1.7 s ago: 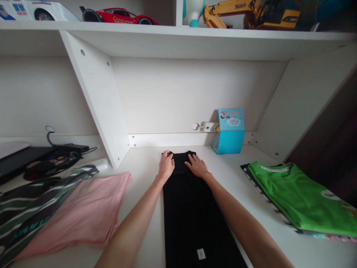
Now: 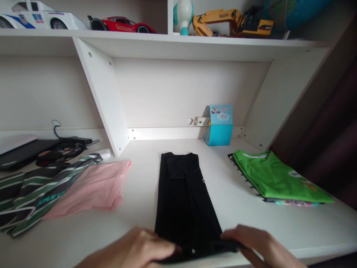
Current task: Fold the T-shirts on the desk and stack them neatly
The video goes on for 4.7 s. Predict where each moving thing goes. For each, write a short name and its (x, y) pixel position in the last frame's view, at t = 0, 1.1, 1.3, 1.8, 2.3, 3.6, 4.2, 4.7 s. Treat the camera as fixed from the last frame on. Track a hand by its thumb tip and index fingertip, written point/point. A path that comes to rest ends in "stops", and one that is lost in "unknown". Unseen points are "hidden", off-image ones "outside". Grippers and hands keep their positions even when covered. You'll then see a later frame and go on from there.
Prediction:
black T-shirt with white lettering: (183, 197) (181, 175) (184, 162) (181, 166) (180, 209) (199, 195) (195, 188) (198, 196)
left hand: (163, 236)/(180, 233) (168, 155)/(166, 154) (169, 143)/(167, 143) (163, 158)/(165, 156) (158, 179)/(156, 180) (188, 187)/(184, 171) (182, 186)/(178, 170) (182, 190)/(181, 183)
right hand: (233, 230)/(216, 216) (192, 155)/(195, 155) (197, 142)/(198, 141) (197, 187)/(189, 187) (199, 174)/(194, 169) (202, 195)/(200, 177) (204, 179)/(207, 167) (210, 188)/(210, 184)

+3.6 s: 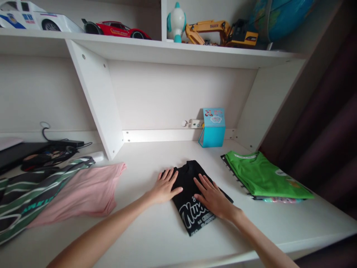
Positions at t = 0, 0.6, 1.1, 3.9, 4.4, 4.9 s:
black T-shirt with white lettering: (192, 196) (190, 189) (193, 197) (266, 179) stops
pink T-shirt: (86, 192) (86, 192) (86, 192) (169, 161) (176, 191) (170, 196)
left hand: (182, 189)/(179, 172) (177, 187)/(173, 172) (177, 191)/(176, 185) unknown
right hand: (195, 196)/(194, 179) (198, 180)/(201, 168) (203, 188)/(203, 185) (232, 147)/(227, 151) (212, 154)/(211, 156) (203, 212)/(201, 221)

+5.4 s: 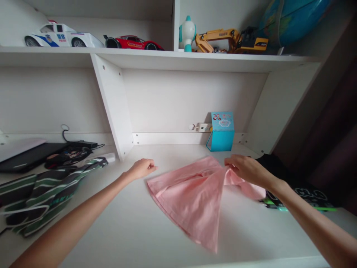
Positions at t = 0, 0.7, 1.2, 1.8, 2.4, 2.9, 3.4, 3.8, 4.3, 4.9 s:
pink T-shirt: (198, 195) (189, 187) (194, 137) (182, 115) (197, 182) (184, 132) (183, 193) (183, 193) (183, 193) (176, 188)
left hand: (159, 170)/(156, 172) (158, 180)/(156, 181) (111, 95)/(112, 96) (124, 89)/(123, 81) (137, 154)/(135, 153) (128, 120)/(128, 121) (157, 182)/(161, 185) (179, 171)/(177, 161) (143, 158)/(143, 155) (141, 157)/(140, 157)
right hand: (232, 167)/(227, 171) (213, 196)/(216, 196) (300, 93)/(306, 88) (252, 84)/(255, 81) (233, 145)/(234, 137) (252, 121)/(257, 117) (231, 190)/(224, 186) (195, 164)/(198, 157) (196, 158)/(200, 155) (199, 156)/(200, 153)

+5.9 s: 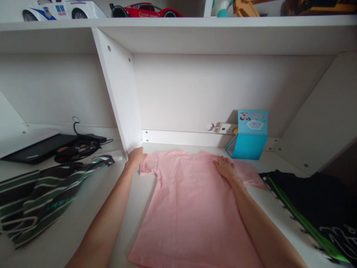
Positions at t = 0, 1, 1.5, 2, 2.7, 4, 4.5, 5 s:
pink T-shirt: (191, 206) (201, 211) (200, 212) (199, 212) (217, 219) (220, 216) (220, 216) (216, 216)
left hand: (147, 155)/(145, 152) (175, 166)/(174, 157) unknown
right hand: (216, 162)/(219, 157) outside unknown

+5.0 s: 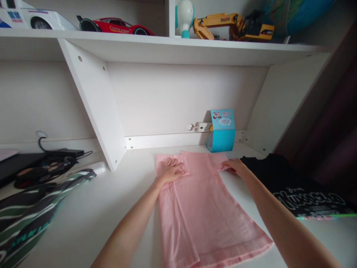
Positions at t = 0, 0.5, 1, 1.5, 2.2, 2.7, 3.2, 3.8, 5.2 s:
pink T-shirt: (202, 207) (191, 208) (192, 212) (190, 212) (190, 212) (190, 212) (197, 232) (187, 192) (187, 193)
left hand: (183, 174)/(183, 164) (168, 156)/(174, 162) (170, 161)/(168, 155) (169, 163)/(172, 157) (194, 168)/(191, 158) outside/(201, 220) outside (166, 173)/(167, 168) (163, 176)/(165, 168)
right hand: (223, 155)/(223, 158) (174, 172)/(171, 164) (232, 229)/(224, 227) (212, 228)/(204, 203) (220, 251)/(208, 218) (225, 261)/(211, 221) unknown

